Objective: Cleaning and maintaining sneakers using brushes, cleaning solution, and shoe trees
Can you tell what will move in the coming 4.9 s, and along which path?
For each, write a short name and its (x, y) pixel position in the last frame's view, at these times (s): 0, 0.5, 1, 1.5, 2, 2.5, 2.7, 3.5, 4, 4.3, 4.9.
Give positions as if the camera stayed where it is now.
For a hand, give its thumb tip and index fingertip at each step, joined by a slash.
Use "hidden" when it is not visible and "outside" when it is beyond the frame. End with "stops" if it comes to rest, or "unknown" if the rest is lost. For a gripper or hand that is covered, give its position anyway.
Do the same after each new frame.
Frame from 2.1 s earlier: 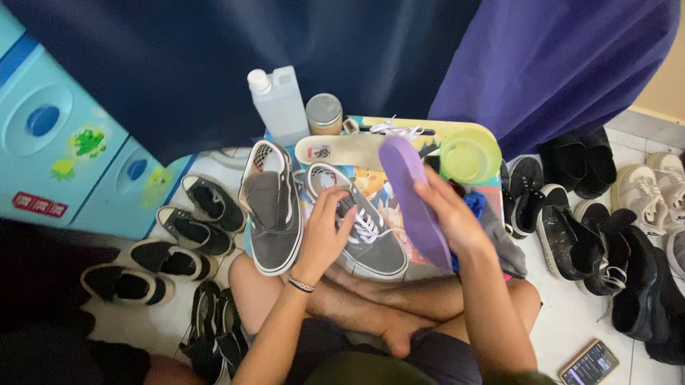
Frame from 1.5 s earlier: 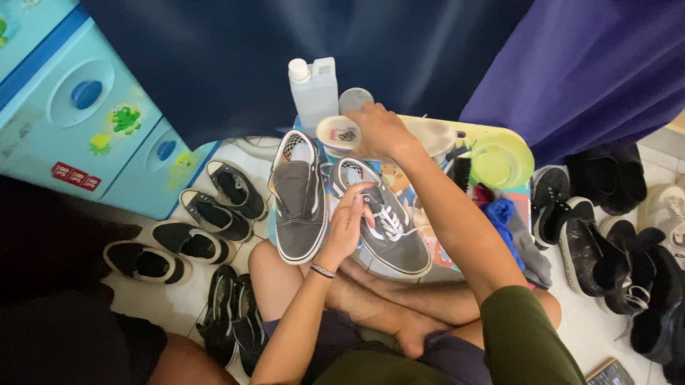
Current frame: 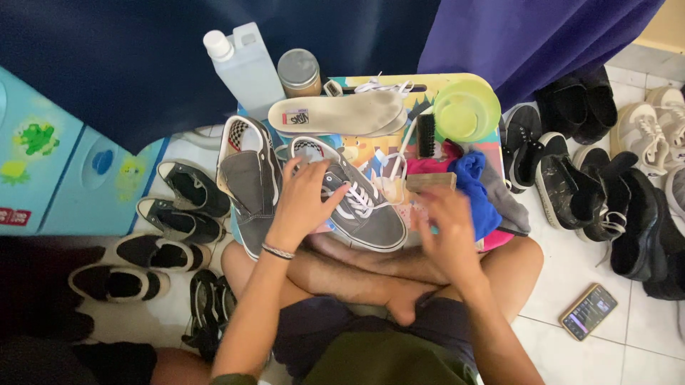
white shoelace: (360, 199) (360, 199) (361, 196) (361, 196) (355, 182) (354, 173) (353, 177) (350, 188) (357, 206) stops
gray sneaker with white stripe: (351, 195) (352, 195) (349, 193) (350, 196) (339, 195) (340, 201) (337, 198) (334, 194) (344, 197) (347, 200) (349, 203)
left hand: (351, 189)/(331, 163) (345, 190)/(342, 167) (351, 194)/(346, 187) (342, 202)/(334, 191) (327, 164)/(324, 172) (341, 154)/(332, 144) (338, 168)/(334, 164) (344, 173)/(342, 165) (344, 173)/(343, 166) (340, 184)/(341, 165) (334, 176)/(340, 164)
right hand: (414, 212)/(414, 202) (421, 196)/(437, 179) (367, 214)/(373, 191) (403, 166)/(412, 138) (351, 200)/(355, 197) (355, 202)/(359, 203) (351, 204)/(353, 201) (333, 216)/(350, 219) (354, 264)/(345, 244) (403, 220)/(381, 206) (478, 270)/(434, 257)

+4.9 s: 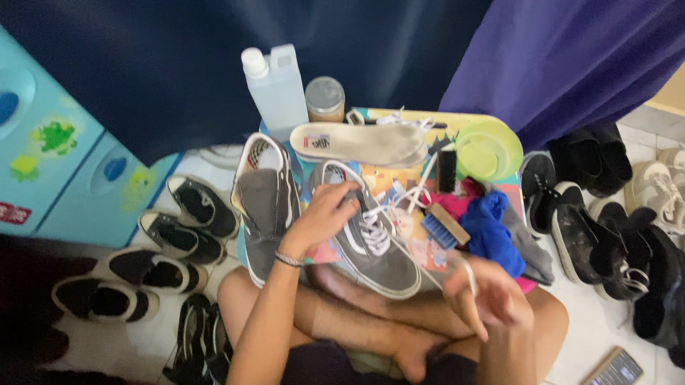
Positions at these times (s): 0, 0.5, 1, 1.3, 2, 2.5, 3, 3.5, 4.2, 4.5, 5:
white shoelace: (380, 227) (379, 230) (373, 227) (380, 226) (381, 233) (379, 232) (369, 237) (368, 230) (375, 238) stops
left hand: (354, 199)/(360, 188) (362, 205)/(361, 188) (365, 199)/(367, 187) (368, 196)/(372, 184) (368, 196)/(370, 183) (373, 198)/(372, 184) (376, 202)/(371, 184) (378, 203)/(371, 184) (371, 201)/(367, 184) (372, 201)/(368, 184) (377, 198)/(371, 185)
right hand: (521, 310)/(468, 291) (417, 258)/(414, 248) (376, 220)/(377, 224) (385, 224)/(402, 227) (391, 340)/(378, 341) (410, 311)/(391, 288) (375, 230)/(383, 231) (386, 246)/(390, 253) (372, 324)/(387, 302) (364, 362)/(380, 364) outside/(324, 369)

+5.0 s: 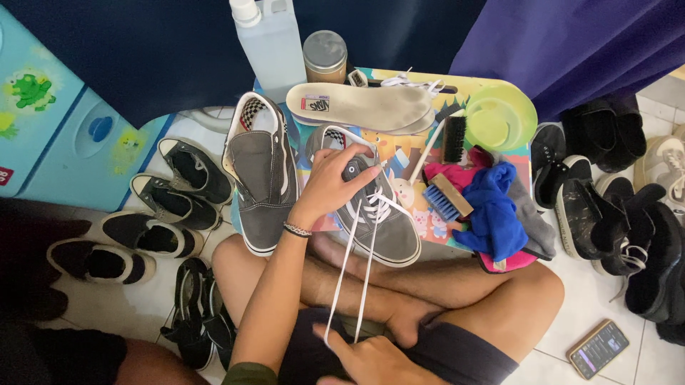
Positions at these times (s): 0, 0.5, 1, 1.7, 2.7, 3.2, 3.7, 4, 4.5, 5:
right hand: (338, 372)/(318, 341) (363, 298)/(361, 292) (387, 213)/(397, 213) (383, 219)/(381, 225) (392, 258)/(397, 266) (390, 311)/(372, 262) (352, 339)/(328, 316) (376, 329)/(361, 319) (381, 189)/(393, 196) (378, 316)/(380, 323)

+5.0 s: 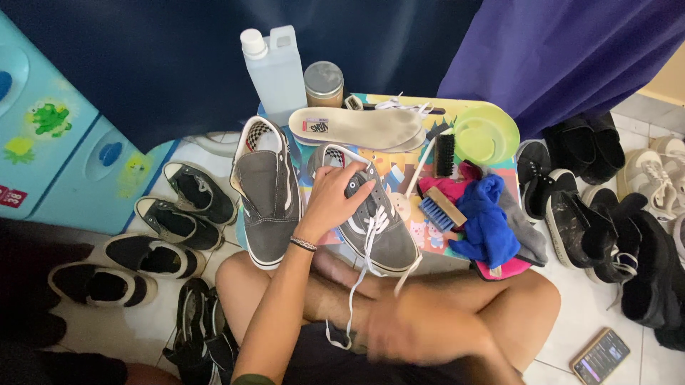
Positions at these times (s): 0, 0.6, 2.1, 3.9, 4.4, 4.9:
white shoelace: (376, 226) (372, 223) (370, 225) (371, 227) (356, 229) (353, 231)
right hand: (382, 317)/(385, 324) (332, 277)/(334, 278) (389, 264)/(403, 271) outside/(306, 384) (367, 231)/(371, 223) (370, 225)/(371, 223)

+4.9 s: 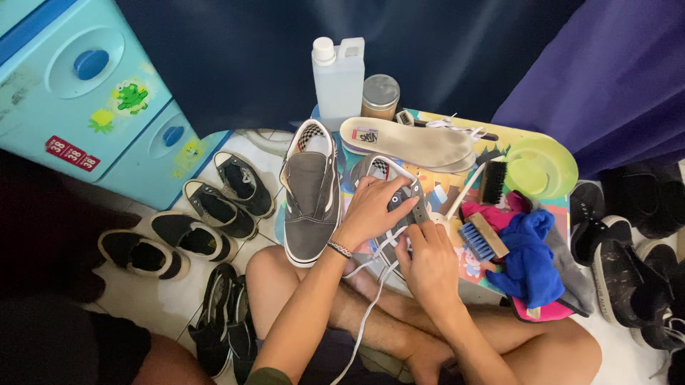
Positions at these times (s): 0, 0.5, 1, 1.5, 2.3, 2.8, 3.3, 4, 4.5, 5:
white shoelace: (389, 244) (393, 246) (397, 244) (404, 245) (407, 247) (403, 250) (409, 248) (413, 251) (412, 252) (402, 265)
right hand: (407, 241)/(409, 239) (396, 241)/(417, 251) (401, 247)/(410, 256) (409, 273)/(408, 280) (365, 357)/(372, 299) outside/(345, 359) outside/(343, 346) (433, 240)/(423, 235) (429, 239)/(431, 241) (406, 261)/(425, 267)

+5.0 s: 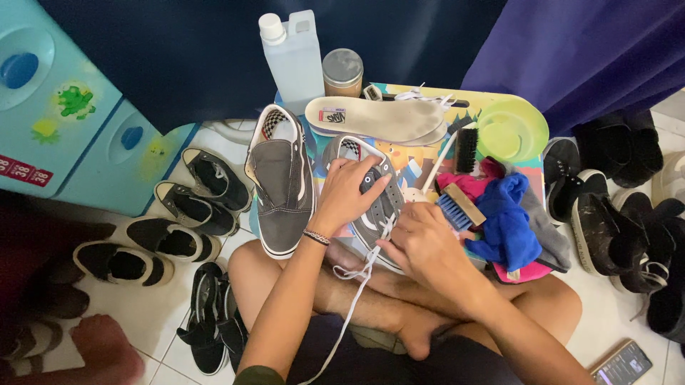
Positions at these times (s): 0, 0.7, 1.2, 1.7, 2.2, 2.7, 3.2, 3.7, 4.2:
white shoelace: (377, 246) (384, 241) (385, 234) (385, 232) (383, 235) (382, 239) (382, 237) (384, 236) (376, 236)
right hand: (380, 241)/(400, 245) (401, 218)/(419, 213) (441, 237)/(445, 249) (378, 275)/(383, 284) (395, 245)/(401, 247) (390, 221)/(408, 226) (355, 311)/(365, 314) (397, 209)/(397, 216) (390, 230)/(386, 223)

